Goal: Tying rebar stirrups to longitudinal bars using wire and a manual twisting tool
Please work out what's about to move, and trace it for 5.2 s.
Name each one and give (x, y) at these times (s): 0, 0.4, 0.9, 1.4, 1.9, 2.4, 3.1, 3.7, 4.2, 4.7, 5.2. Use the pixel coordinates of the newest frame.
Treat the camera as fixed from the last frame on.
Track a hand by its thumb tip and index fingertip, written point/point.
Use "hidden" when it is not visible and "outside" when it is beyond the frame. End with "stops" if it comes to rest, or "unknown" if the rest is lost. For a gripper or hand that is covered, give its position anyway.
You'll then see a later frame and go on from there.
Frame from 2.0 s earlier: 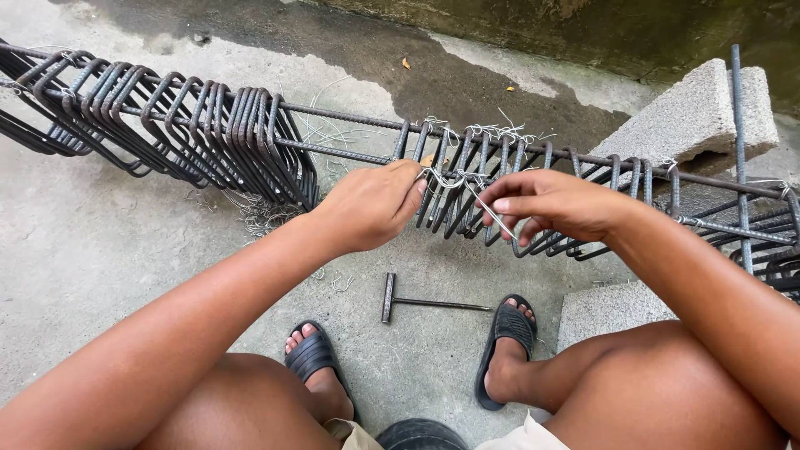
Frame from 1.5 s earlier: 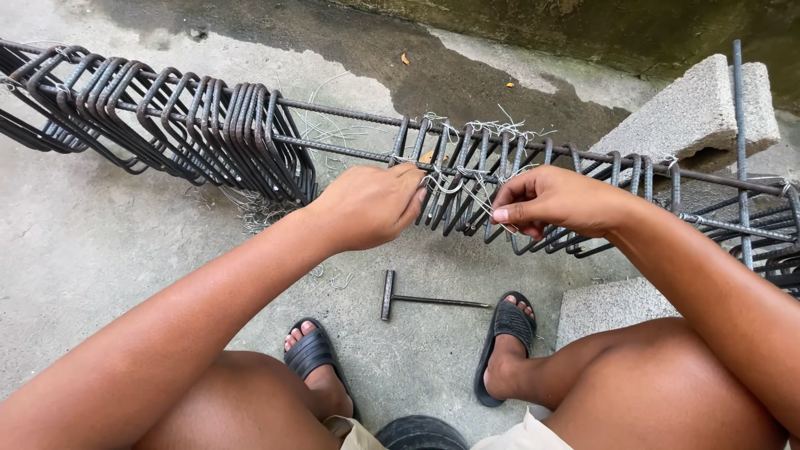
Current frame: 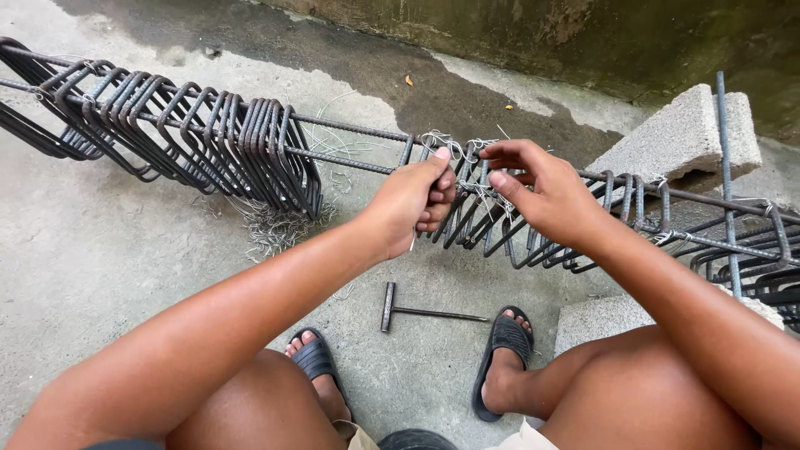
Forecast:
short piece of silver tie wire: (431, 190) (478, 192) (481, 190) (496, 218) (478, 230) (481, 219) (487, 252) (493, 272) (484, 250) (485, 225) (473, 247)
left hand: (440, 147)/(439, 183) (486, 198)/(472, 226) (480, 201)/(457, 219) (487, 231)/(469, 238) (472, 247)/(454, 254) (474, 238)/(462, 236) (484, 274)/(471, 268) (471, 280)/(473, 289) (474, 270)/(472, 243) (480, 241)/(472, 253) (478, 255)/(458, 280)
right hand: (495, 175)/(490, 148) (473, 171)/(478, 177) (486, 168)/(503, 208) (511, 190)/(515, 236) (486, 212)/(482, 237) (494, 198)/(483, 229) (506, 240)/(500, 258) (509, 242)/(511, 267) (496, 229)/(495, 250) (479, 232)/(477, 211) (476, 247)/(476, 249)

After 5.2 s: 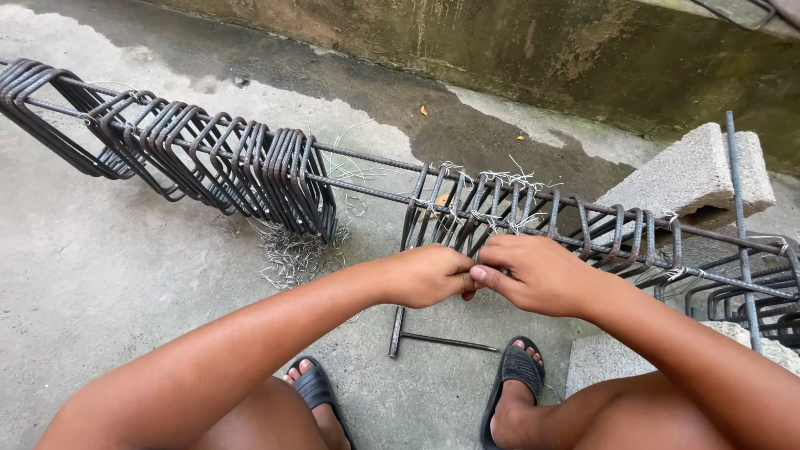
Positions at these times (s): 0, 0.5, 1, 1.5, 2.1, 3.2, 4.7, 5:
short piece of silver tie wire: (476, 266) (480, 268) (457, 268) (386, 193) (388, 211) (370, 281) (403, 281) (404, 267)
left hand: (481, 274)/(462, 298) (472, 278)/(455, 296) (437, 277)/(418, 287) (366, 204)/(363, 191) (357, 205)/(354, 206) (354, 308)/(339, 313) (388, 291)/(388, 298) (391, 277)/(388, 279)
right hand: (479, 266)/(480, 269) (492, 272)/(485, 275) (501, 265)/(497, 266) (500, 266)/(500, 265) (465, 304)/(443, 308) (401, 257)/(384, 243) (412, 294)/(433, 291) (415, 274)/(437, 272)

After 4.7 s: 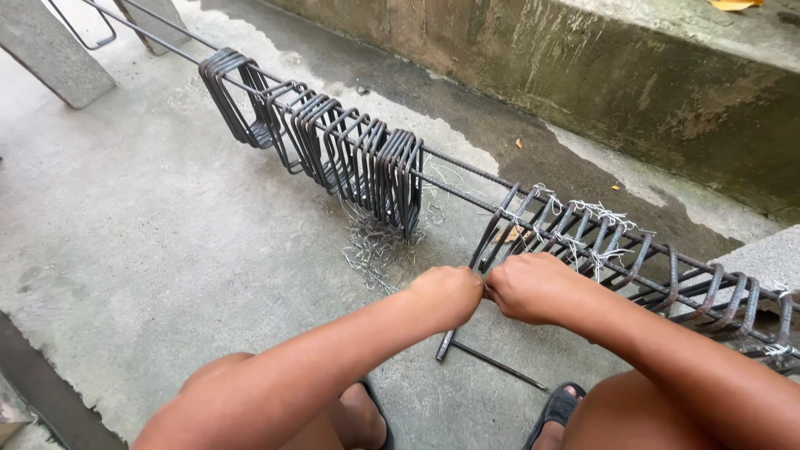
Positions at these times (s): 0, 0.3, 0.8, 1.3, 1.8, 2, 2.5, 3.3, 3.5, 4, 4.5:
short piece of silver tie wire: (484, 283) (488, 269) (487, 261) (480, 264) (474, 261) (478, 258) (489, 260) (530, 264) (517, 272) (495, 285) (440, 165)
left hand: (465, 289)/(463, 296) (473, 276)/(468, 277) (482, 271)/(462, 272) (471, 273)/(450, 269) (462, 267)/(444, 274) (459, 266)/(451, 270) (477, 268)/(465, 267) (529, 266)/(508, 278) (508, 266)/(500, 255) (476, 290)/(473, 288) (426, 166)/(414, 172)
right hand: (492, 294)/(512, 298) (499, 276)/(520, 282) (485, 265)/(522, 277) (486, 265)/(501, 271) (484, 257)/(490, 263) (485, 260)/(498, 267) (501, 263)/(505, 264) (538, 249)/(542, 282) (520, 246)/(533, 277) (503, 278)/(523, 299) (481, 342)/(483, 338)

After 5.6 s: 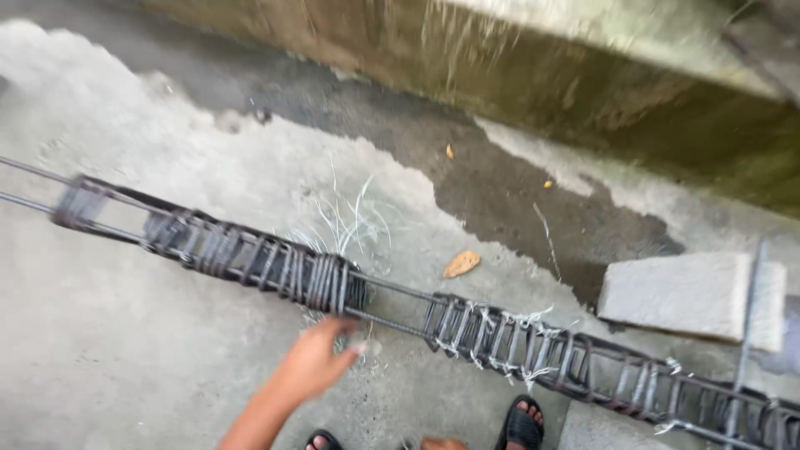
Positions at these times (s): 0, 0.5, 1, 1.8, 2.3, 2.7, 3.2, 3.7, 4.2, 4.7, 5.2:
T-handled metal wire twisting hook: hidden hidden (448, 422) outside outside outside outside outside outside outside outside
short piece of silver tie wire: (364, 344) hidden hidden outside outside outside outside outside outside outside outside

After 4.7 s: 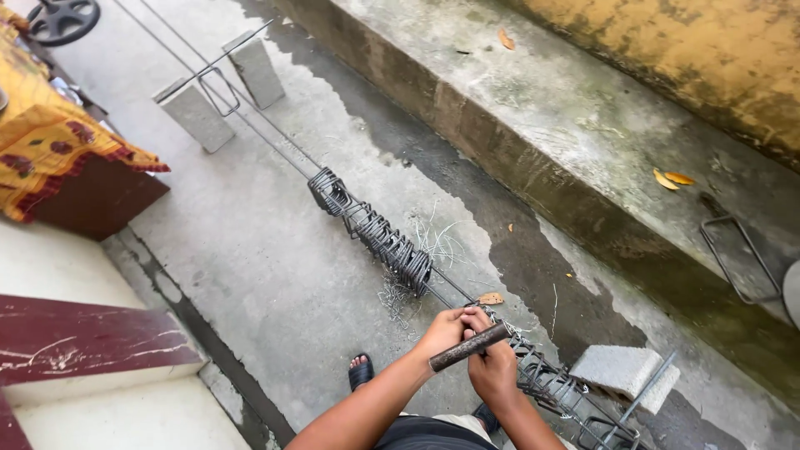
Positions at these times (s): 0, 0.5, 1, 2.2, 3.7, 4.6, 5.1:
T-handled metal wire twisting hook: (474, 350) (474, 361) (480, 357) (498, 341) (475, 375) (467, 364) (458, 355)
short piece of silver tie wire: (475, 324) (466, 323) (464, 341) (436, 347) (433, 313) (487, 279) (485, 279)
left hand: (468, 325)/(481, 316) (465, 327)/(478, 328) (457, 343)/(467, 331) (426, 349)/(431, 346) (422, 314)/(427, 311) (488, 280)/(481, 288) (487, 282)/(480, 289)
right hand: (467, 337)/(463, 318) (469, 347)/(466, 324) (485, 358)/(474, 330) (492, 341)/(485, 343) (473, 374)/(469, 369) (457, 383)/(463, 366) (460, 375)/(455, 355)

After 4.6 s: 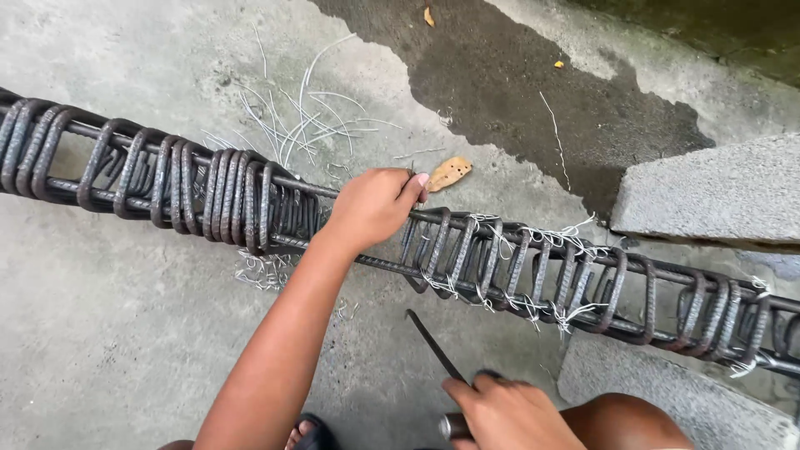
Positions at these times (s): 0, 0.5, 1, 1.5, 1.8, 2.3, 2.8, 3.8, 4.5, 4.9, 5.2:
T-handled metal wire twisting hook: (462, 381) (437, 383) (488, 407) (612, 376) (631, 440) (613, 434) (701, 312) (580, 332) (515, 329) (512, 355) (611, 270)
short piece of silver tie wire: (416, 176) (411, 178) (419, 172) (427, 163) (431, 158) (421, 159) (421, 156) (424, 151) (421, 170) (426, 174) (428, 176)
left hand: (418, 180)/(413, 205) (420, 186)/(412, 206) (421, 174)/(417, 207) (429, 169)/(413, 201) (432, 165)/(419, 193) (426, 166)/(411, 192) (424, 158)/(419, 197) (431, 166)/(422, 181) (423, 183)/(414, 192) (429, 188)/(414, 197) (429, 186)/(415, 196)
right hand: (466, 447)/(458, 390) (463, 430)/(430, 390) (500, 443)/(485, 425) outside outside outside/(634, 430) outside/(738, 262) (746, 411)/(636, 308) (590, 340)/(523, 314) (586, 325)/(533, 331) (648, 279)/(574, 256)

